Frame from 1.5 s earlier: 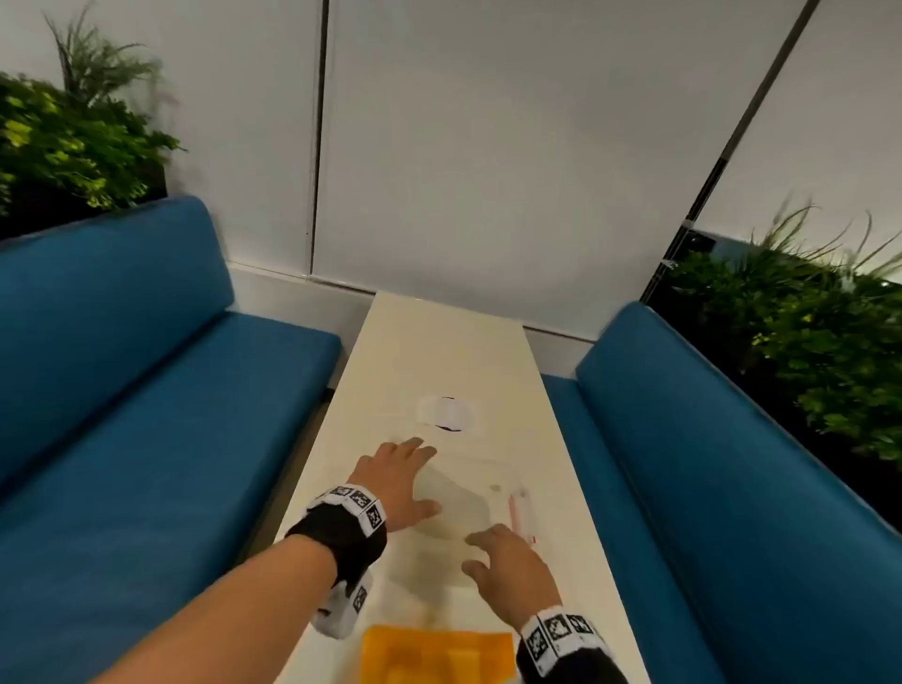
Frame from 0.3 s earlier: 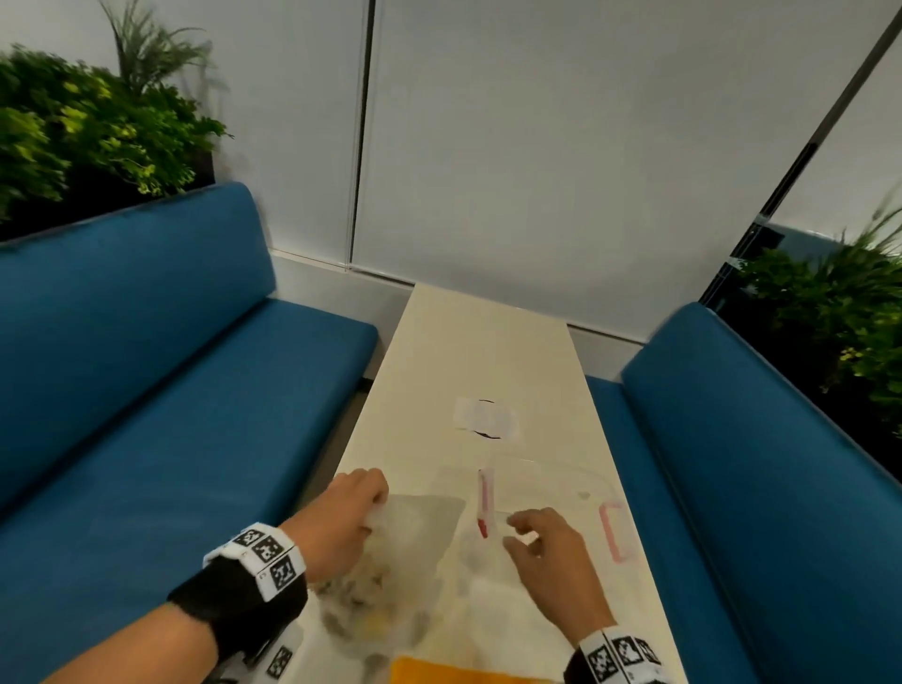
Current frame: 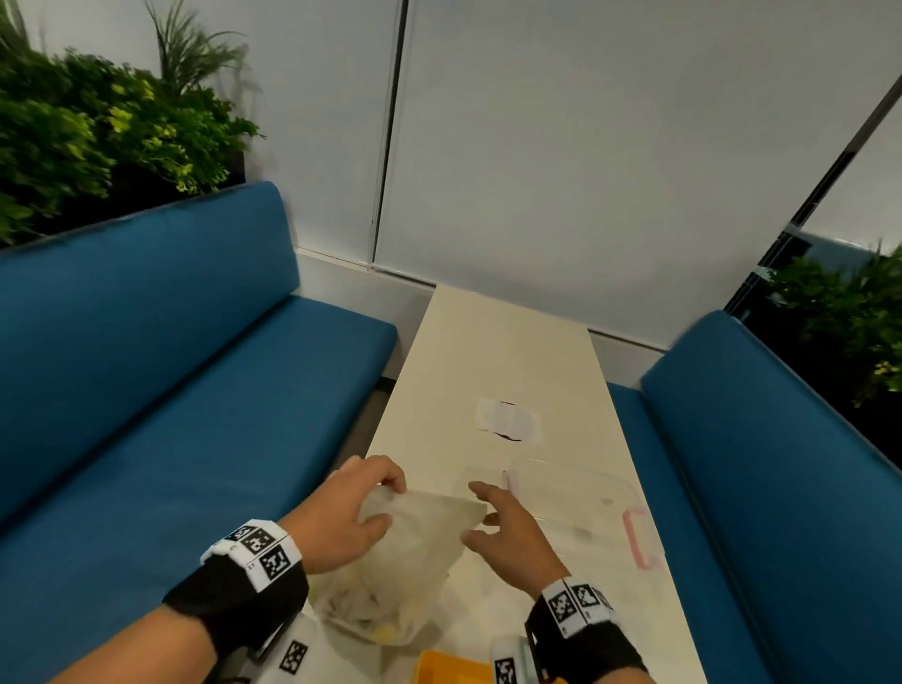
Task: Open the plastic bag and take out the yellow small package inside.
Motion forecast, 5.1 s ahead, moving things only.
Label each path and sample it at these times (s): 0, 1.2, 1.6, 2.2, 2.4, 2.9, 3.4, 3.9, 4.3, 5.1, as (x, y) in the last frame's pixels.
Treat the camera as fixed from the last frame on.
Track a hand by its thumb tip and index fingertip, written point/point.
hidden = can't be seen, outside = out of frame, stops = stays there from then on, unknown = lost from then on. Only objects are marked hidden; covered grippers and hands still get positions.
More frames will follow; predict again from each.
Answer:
translucent plastic bag: (395, 567) (398, 565) (390, 553) (384, 542) (404, 463) (402, 552) (407, 542) (396, 557) (382, 577) (383, 560)
left hand: (388, 519)/(404, 494) (472, 483)/(463, 481) (312, 453)/(310, 464) (335, 446)/(327, 470) (354, 356)/(351, 380) (334, 564)/(351, 556) (352, 568)/(369, 562) (335, 522)/(368, 516) (351, 554)/(377, 556) (358, 567)/(371, 579)
right hand: (464, 534)/(462, 491) (465, 494)/(467, 502) (494, 500)/(494, 506) (466, 499)/(469, 504) (488, 409)/(488, 424) (468, 604)/(457, 606) (494, 567)/(488, 554) (447, 545)/(441, 550) (445, 531)/(424, 542) (408, 573)/(425, 512)

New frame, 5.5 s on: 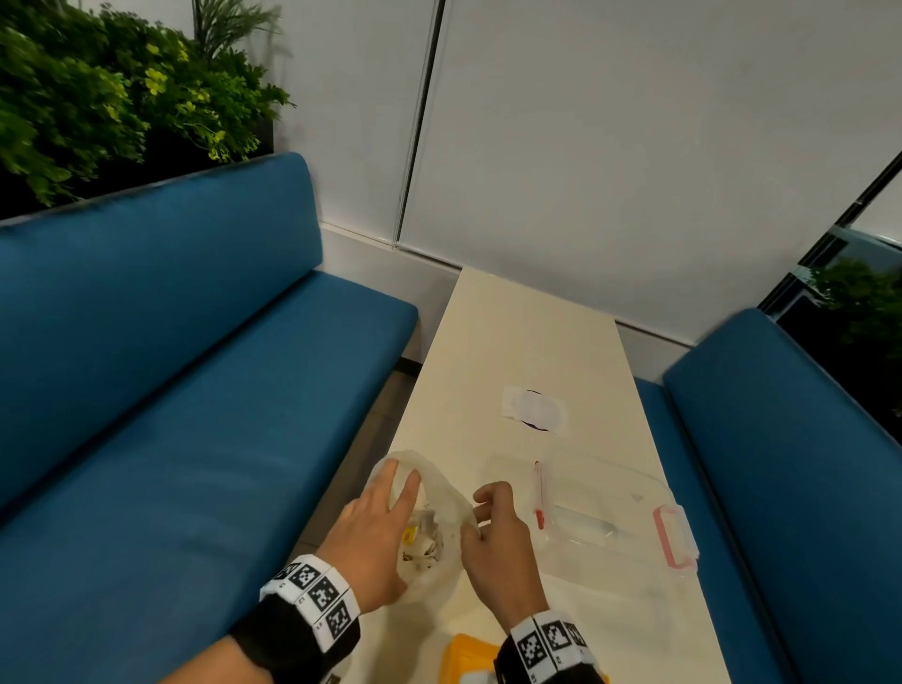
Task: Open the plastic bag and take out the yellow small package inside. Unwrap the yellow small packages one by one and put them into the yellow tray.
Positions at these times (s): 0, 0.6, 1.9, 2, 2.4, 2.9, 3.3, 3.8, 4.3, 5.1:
translucent plastic bag: (424, 529) (440, 521) (466, 529) (464, 528) (473, 530) (479, 538) (459, 548) stops
bunch of yellow and white packets: hidden hidden hidden hidden (495, 537) (445, 531) (442, 612) outside (415, 664) outside
left hand: (419, 571)/(419, 470) (450, 544)/(471, 520) (491, 550)/(487, 544) (486, 551)/(478, 545) (479, 535)/(499, 521) (451, 509)/(463, 499) (452, 590)/(462, 575) (464, 658)/(487, 651) (430, 621)/(449, 640) (424, 661)/(440, 674)
right hand: (472, 521)/(473, 500) (498, 527)/(483, 501) (524, 542)/(510, 507) (526, 540)/(514, 505) (541, 532)/(532, 501) (527, 535)/(514, 517) (484, 614)/(498, 543) outside/(459, 637) (471, 683)/(476, 632) (511, 679)/(488, 683)

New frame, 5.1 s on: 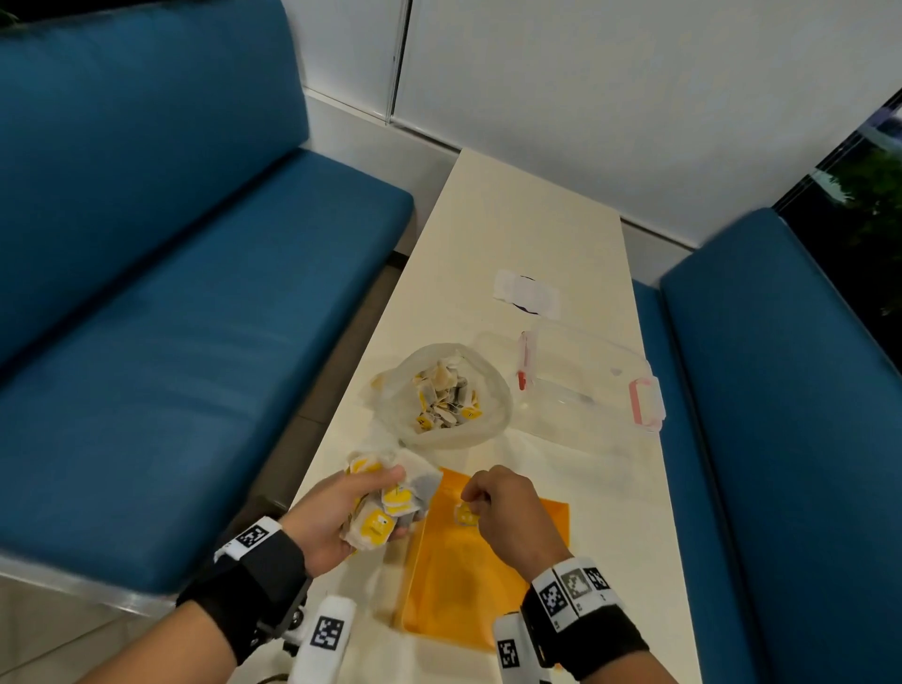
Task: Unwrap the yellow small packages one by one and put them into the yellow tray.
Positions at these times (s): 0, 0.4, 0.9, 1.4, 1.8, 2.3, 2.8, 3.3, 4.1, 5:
bunch of yellow and white packets: (386, 499) (409, 580) (394, 581) (392, 578) (393, 569) (390, 547) (367, 550) (368, 557) (383, 575) (383, 570)
small yellow and white packet: (467, 513) (449, 504) (425, 493) (427, 496) (429, 499) (429, 499) (429, 499) (429, 499) (429, 499) hidden
small yellow and white packet: hidden hidden hidden hidden hidden (439, 528) (477, 517) (472, 516) (438, 525) (434, 495)
left hand: (406, 473)/(421, 486) (434, 567)/(440, 571) (421, 566)/(428, 568) (416, 560)/(428, 563) (419, 546)/(431, 551) (426, 532)/(433, 535) (396, 538)/(404, 540) (399, 545)/(406, 543) (414, 563)/(420, 554) (413, 562)/(420, 554)
right hand: (483, 498)/(463, 501) (469, 493)/(453, 493) (436, 485)/(432, 483) (437, 476)/(438, 475) (457, 471)/(455, 472) (438, 513)/(436, 507) (490, 507)/(475, 496) (486, 528)/(479, 527) (447, 535)/(432, 533) (441, 500)/(438, 497)

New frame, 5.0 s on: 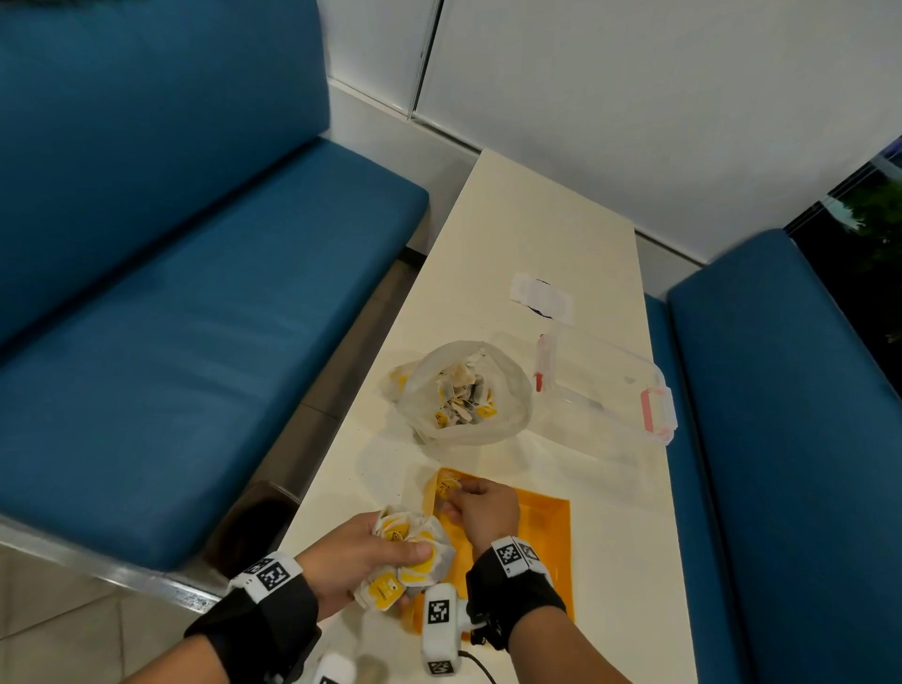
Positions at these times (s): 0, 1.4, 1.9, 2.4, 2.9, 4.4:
bunch of yellow and white packets: (403, 558) (400, 533) (398, 526) (404, 528) (388, 520) (402, 542)
small yellow and white packet: hidden hidden (437, 515) (446, 513) (455, 495) (449, 493)
left hand: (435, 552)/(438, 545) (415, 473)/(442, 511) (433, 522)/(445, 509) (443, 520)/(450, 519) (420, 495)/(431, 506) (434, 526)/(443, 530)
right hand: (454, 494)/(452, 492) (431, 527)/(419, 491) (435, 526)/(434, 497) (443, 512)/(457, 500) (465, 503)/(469, 489) (451, 504)/(453, 501)

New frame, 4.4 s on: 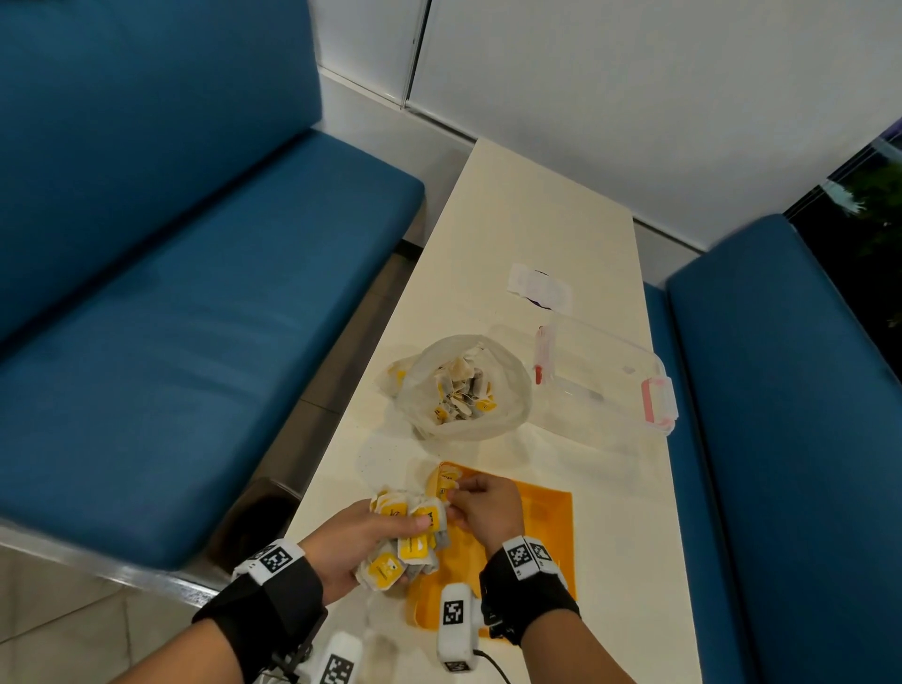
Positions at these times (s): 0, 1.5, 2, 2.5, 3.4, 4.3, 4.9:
bunch of yellow and white packets: (403, 539) (393, 532) (387, 533) (385, 535) (395, 556) (389, 537) (385, 534)
small yellow and white packet: hidden (442, 512) (456, 506) (464, 520) (446, 500) hidden hidden
left hand: (435, 522)/(444, 526) (421, 484)/(434, 520) (416, 484)/(434, 511) (408, 485)/(426, 513) (422, 510)/(432, 542) (425, 483)/(437, 518) (420, 481)/(433, 519)
right hand: (452, 499)/(454, 495) (448, 519)/(457, 509) (465, 515)/(469, 509) (478, 514)/(480, 511) (445, 505)/(450, 498) (430, 537)/(391, 522) (441, 536)/(432, 535)

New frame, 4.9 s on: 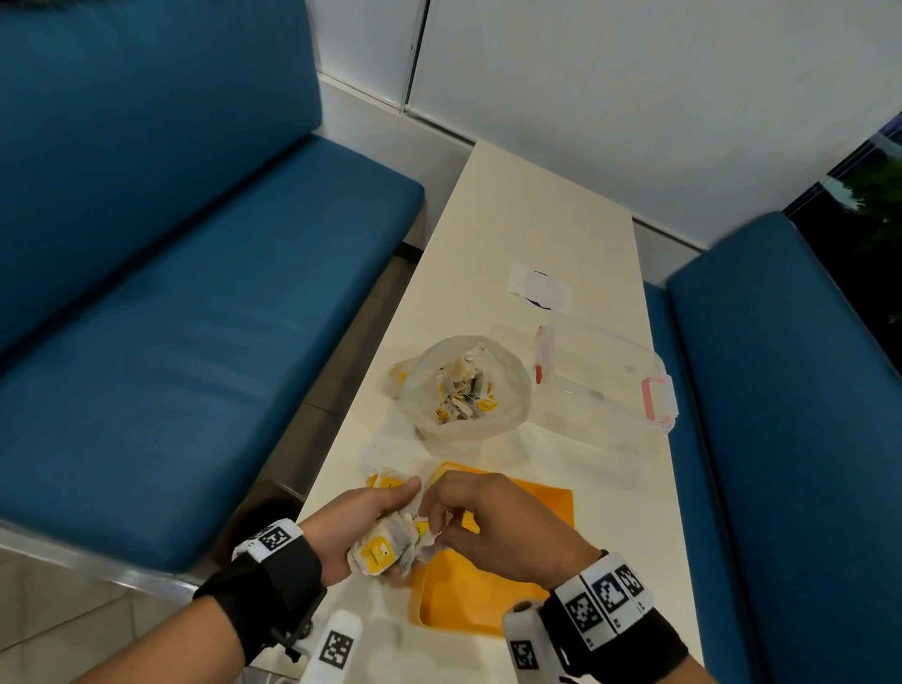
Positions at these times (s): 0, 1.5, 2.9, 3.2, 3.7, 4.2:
small yellow and white packet: (424, 530) (446, 498) (464, 538) (448, 532) (444, 514) hidden
left hand: (422, 480)/(435, 517) (425, 490)/(436, 524) (397, 472)/(413, 501) (418, 486)/(431, 519) (424, 492)/(436, 528) (423, 472)/(442, 499)
right hand: (443, 533)/(434, 532) (436, 512)/(450, 501) (471, 538)/(475, 534) (454, 547)/(455, 537) (441, 525)/(453, 512) (405, 540)/(391, 532)

